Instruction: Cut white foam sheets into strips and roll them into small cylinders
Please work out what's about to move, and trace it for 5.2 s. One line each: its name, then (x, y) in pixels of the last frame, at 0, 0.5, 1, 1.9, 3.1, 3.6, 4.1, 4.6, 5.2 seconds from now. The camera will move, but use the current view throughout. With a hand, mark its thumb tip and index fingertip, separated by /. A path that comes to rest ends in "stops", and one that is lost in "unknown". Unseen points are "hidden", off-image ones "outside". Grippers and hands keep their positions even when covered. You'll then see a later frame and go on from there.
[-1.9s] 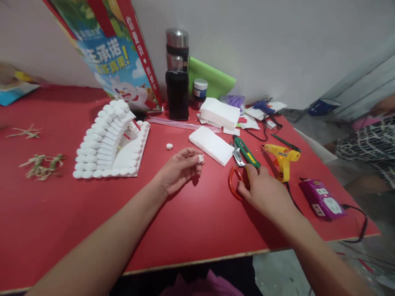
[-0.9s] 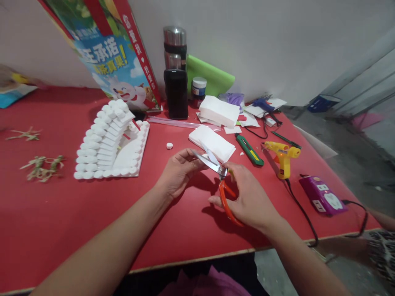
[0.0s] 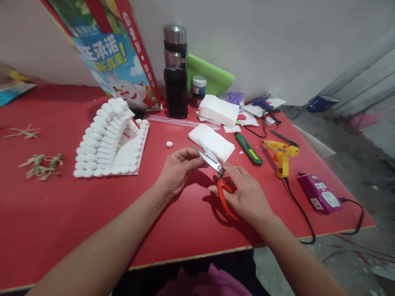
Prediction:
scissors with red and yellow handles: (222, 173) (232, 172) (238, 160) (224, 168) (224, 168) (225, 170) (252, 169) (252, 164) (258, 168)
left hand: (207, 159)/(200, 158) (209, 160)/(204, 156) (207, 160)/(207, 153) (208, 160)/(202, 153) (210, 161)/(203, 153) (211, 160)/(201, 154) (204, 155)/(204, 149) (201, 151)/(200, 156) (207, 160)/(208, 157)
right hand: (213, 184)/(218, 169) (222, 182)/(225, 171) (228, 164)/(229, 153) (214, 180)/(219, 162) (214, 180)/(218, 162) (217, 178)/(219, 163) (245, 172)/(253, 168) (237, 164)/(242, 160) (207, 151)/(205, 159)

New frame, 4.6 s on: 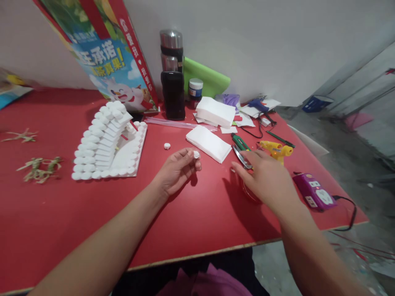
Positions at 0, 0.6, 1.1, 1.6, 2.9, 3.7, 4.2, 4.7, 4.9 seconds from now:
scissors with red and yellow handles: (246, 164) (256, 167) stops
small white foam roll: (196, 155) (201, 159) (200, 160) (200, 162) (202, 159) (179, 139) (172, 146) (169, 146) (169, 146)
left hand: (197, 152)/(196, 158) (203, 161)/(204, 158) (203, 163)/(203, 161) (200, 162)/(201, 164) (204, 163)/(199, 161) (182, 142)/(175, 139) (174, 148)/(173, 149) (172, 148)/(172, 145) (173, 149)/(172, 144)
right hand: (233, 164)/(238, 160) (202, 153)/(202, 160) (201, 159)/(207, 164) (199, 159)/(208, 165) (204, 153)/(209, 161) (220, 138)/(222, 150) (220, 138)/(220, 148) (214, 154)/(214, 148) (212, 155)/(214, 152)

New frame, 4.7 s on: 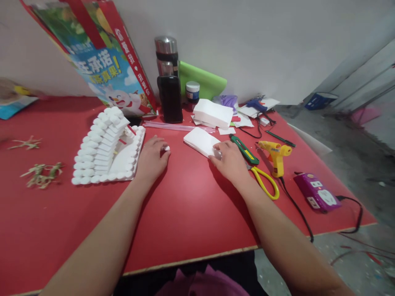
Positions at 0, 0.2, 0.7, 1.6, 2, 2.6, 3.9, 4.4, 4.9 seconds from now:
thin white foam sheet: (204, 142) (204, 142) (204, 142) (204, 142) (204, 142) (204, 142) (202, 145) (203, 173) (207, 168)
left hand: (170, 151)/(170, 148) (171, 152)/(170, 147) (180, 151)/(179, 156) (196, 159)/(196, 162) (195, 160)/(196, 162) (205, 164)/(191, 176) (183, 146)/(190, 153) (195, 159)/(190, 149) (191, 155)/(189, 159)
right hand: (212, 156)/(213, 150) (210, 157)/(213, 154) (213, 154)/(212, 158) (202, 157)/(196, 154) (195, 164)/(190, 163) (252, 158)/(253, 159) (217, 142)/(216, 146) (206, 152)/(210, 164) (204, 159)/(202, 150)

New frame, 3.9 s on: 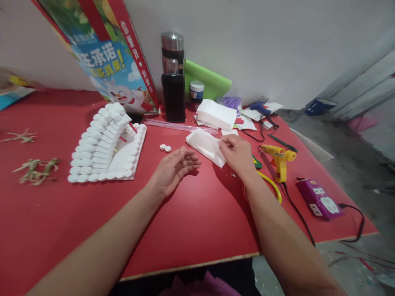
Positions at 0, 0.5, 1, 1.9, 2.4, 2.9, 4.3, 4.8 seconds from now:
thin white foam sheet: (207, 146) (209, 175) (212, 170) (213, 169) (214, 173) (214, 184) (213, 175) (210, 172)
left hand: (187, 146)/(194, 153) (200, 160)/(193, 150) (196, 156)/(193, 159) (189, 155)/(189, 152) (188, 156)/(191, 154) (198, 158)/(196, 172) (198, 166)/(201, 157) (197, 161)/(198, 160)
right hand: (222, 143)/(220, 147) (212, 154)/(215, 166) (209, 161)/(207, 151) (214, 155)/(208, 148) (213, 156)/(208, 154) (210, 164)/(204, 165) (222, 149)/(217, 151) (205, 164)/(197, 161)

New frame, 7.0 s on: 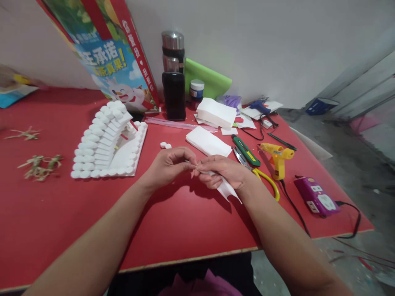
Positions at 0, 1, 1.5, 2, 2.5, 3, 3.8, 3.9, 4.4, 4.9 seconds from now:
thin white foam sheet: (222, 185) (218, 187) (211, 172) (220, 187) (197, 163) (196, 161) (217, 189) (217, 189) (211, 192) (212, 182)
left hand: (197, 166)/(193, 167) (196, 163)/(196, 165) (200, 162)/(195, 162) (193, 160)/(196, 164) (197, 157)/(193, 165) (199, 160)/(192, 165) (199, 158)/(195, 162) (198, 158)/(195, 162) (194, 157)/(194, 162) (193, 159)/(199, 163)
right hand: (196, 169)/(196, 176) (199, 165)/(203, 172) (200, 164)/(209, 174) (199, 164)/(201, 168) (199, 164)/(203, 173) (198, 161)/(198, 165) (197, 158)/(200, 164) (197, 158)/(199, 162) (194, 159)/(195, 164) (194, 158)/(199, 159)

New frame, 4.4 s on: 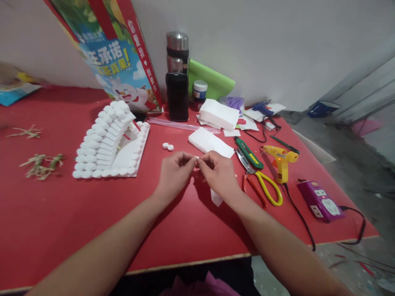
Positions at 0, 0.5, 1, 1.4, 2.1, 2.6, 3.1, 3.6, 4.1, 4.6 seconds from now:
thin white foam sheet: (215, 194) (215, 184) (213, 179) (215, 181) (210, 182) (214, 182) (213, 181) (213, 184) stops
right hand: (197, 161)/(199, 165) (198, 160)/(203, 161) (199, 158)/(204, 158) (197, 159)/(203, 160) (198, 156)/(201, 159) (198, 160)/(197, 162) (198, 158)/(200, 163) (199, 157)/(196, 161) (198, 159)/(204, 164) (200, 159)/(203, 163)

